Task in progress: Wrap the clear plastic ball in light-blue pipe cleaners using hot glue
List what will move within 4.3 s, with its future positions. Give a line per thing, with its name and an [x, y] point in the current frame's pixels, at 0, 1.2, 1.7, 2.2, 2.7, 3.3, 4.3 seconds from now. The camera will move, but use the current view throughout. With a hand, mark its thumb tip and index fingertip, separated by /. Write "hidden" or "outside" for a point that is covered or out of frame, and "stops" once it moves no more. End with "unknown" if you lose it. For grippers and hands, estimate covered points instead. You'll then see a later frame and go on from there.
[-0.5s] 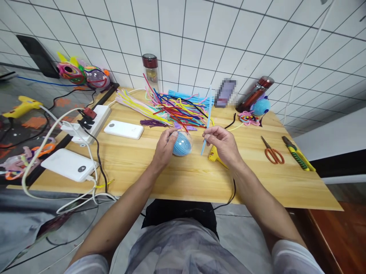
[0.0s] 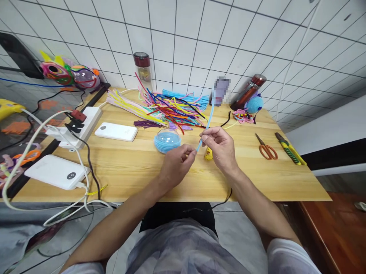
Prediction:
clear plastic ball partly wrapped in light blue: [167, 142] [167, 142] [167, 142] [167, 142] [167, 142] [167, 142] [181, 146]
long light-blue pipe cleaner: [211, 116] [216, 141] [216, 140] [208, 146] [200, 176] [184, 177] [182, 184]
orange-handled scissors: [264, 147] [265, 142] [252, 127] [256, 135] [230, 153] [200, 150] [196, 142]
left hand: [195, 152]/[195, 155] [194, 152]/[193, 154] [212, 135]/[211, 136] [227, 120]/[224, 125] [197, 139]/[198, 142] [178, 148]/[182, 153] [177, 153]/[181, 159]
right hand: [201, 136]/[204, 134] [258, 146]/[262, 142] [244, 132]/[246, 124] [247, 134]/[245, 130] [218, 156]/[220, 149] [195, 156]/[199, 149] [188, 145]/[192, 139]

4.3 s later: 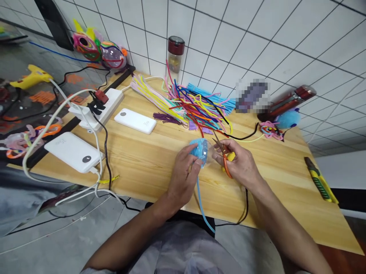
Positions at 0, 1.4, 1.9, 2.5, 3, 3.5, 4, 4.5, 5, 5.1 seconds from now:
clear plastic ball partly wrapped in light blue: [201, 152] [214, 159] [212, 160] [220, 162] [223, 161] [240, 153] stops
long light-blue pipe cleaner: [200, 198] [201, 201] [199, 198] [200, 199] [198, 196] [199, 189] [214, 193] [215, 193] [209, 201] [210, 201]
orange-handled scissors: [224, 154] [224, 151] [218, 154] [220, 155] [219, 153] [230, 159] [227, 160] [228, 160] [231, 162] [232, 161]
left hand: [198, 161]/[201, 168] [201, 158]/[200, 160] [194, 157]/[194, 163] [195, 157]/[194, 164] [197, 150]/[197, 156] [206, 138]/[200, 144] [226, 144]/[214, 153] [226, 148]/[218, 155] [225, 148]/[220, 156] [225, 149]/[221, 156]
right hand: [211, 154]/[216, 148] [218, 157]/[218, 147] [212, 162]/[212, 151] [214, 162]/[214, 152] [213, 158]/[213, 148] [218, 161]/[222, 161] [214, 163]/[220, 163] [215, 163]/[221, 164] [219, 164]/[227, 168] [220, 163]/[228, 169]

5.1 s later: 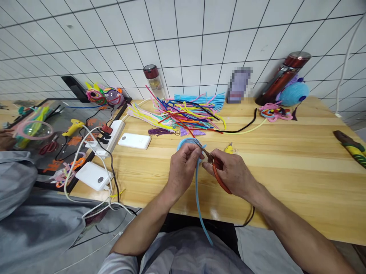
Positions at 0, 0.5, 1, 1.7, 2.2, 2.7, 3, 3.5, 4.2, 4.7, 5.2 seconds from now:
clear plastic ball partly wrapped in light blue: [189, 148] [189, 148] [189, 148] [189, 148] [189, 148] [189, 148] [189, 148] [189, 148] [190, 153] [193, 160] [188, 157]
long light-blue pipe cleaner: [197, 202] [200, 201] [230, 113] [247, 109] [246, 112] stops
orange-handled scissors: [210, 158] [217, 153] [253, 145] [257, 157] [258, 158] [289, 150] [296, 152] stops
yellow hot glue gun: [229, 150] [229, 150] [229, 150] [229, 150] [229, 150] [229, 150] [229, 150] [229, 150] [229, 150] [229, 150] [227, 164]
tiny light-blue pipe cleaner snippet: hidden hidden hidden hidden hidden hidden [254, 133] [248, 137] [243, 140] [243, 142] [243, 144]
left hand: [201, 148]/[200, 155] [203, 145]/[201, 152] [213, 81]/[208, 83] [269, 135]/[267, 134] [260, 141]/[255, 143] [256, 116]/[254, 120] [252, 128]/[255, 129] [225, 135]/[230, 132] [188, 143]/[188, 141] [197, 168]/[189, 145] [197, 168]/[186, 144]
right hand: [201, 162]/[213, 166] [207, 156]/[217, 161] [249, 149]/[256, 148] [261, 161]/[264, 159] [260, 162]/[263, 158] [293, 152]/[297, 143] [259, 137]/[259, 135] [239, 140]/[230, 135] [246, 140]/[244, 141] [252, 134]/[250, 139] [232, 169]/[235, 160]

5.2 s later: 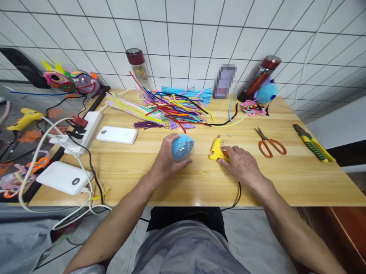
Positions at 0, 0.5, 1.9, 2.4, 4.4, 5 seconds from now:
yellow hot glue gun: [218, 152] [227, 144] [213, 152] stops
right hand: [220, 159]/[222, 151] [227, 158]/[225, 152] [216, 162]/[209, 165] [216, 163]/[207, 160] [218, 164]/[211, 162] [216, 165]/[211, 164]

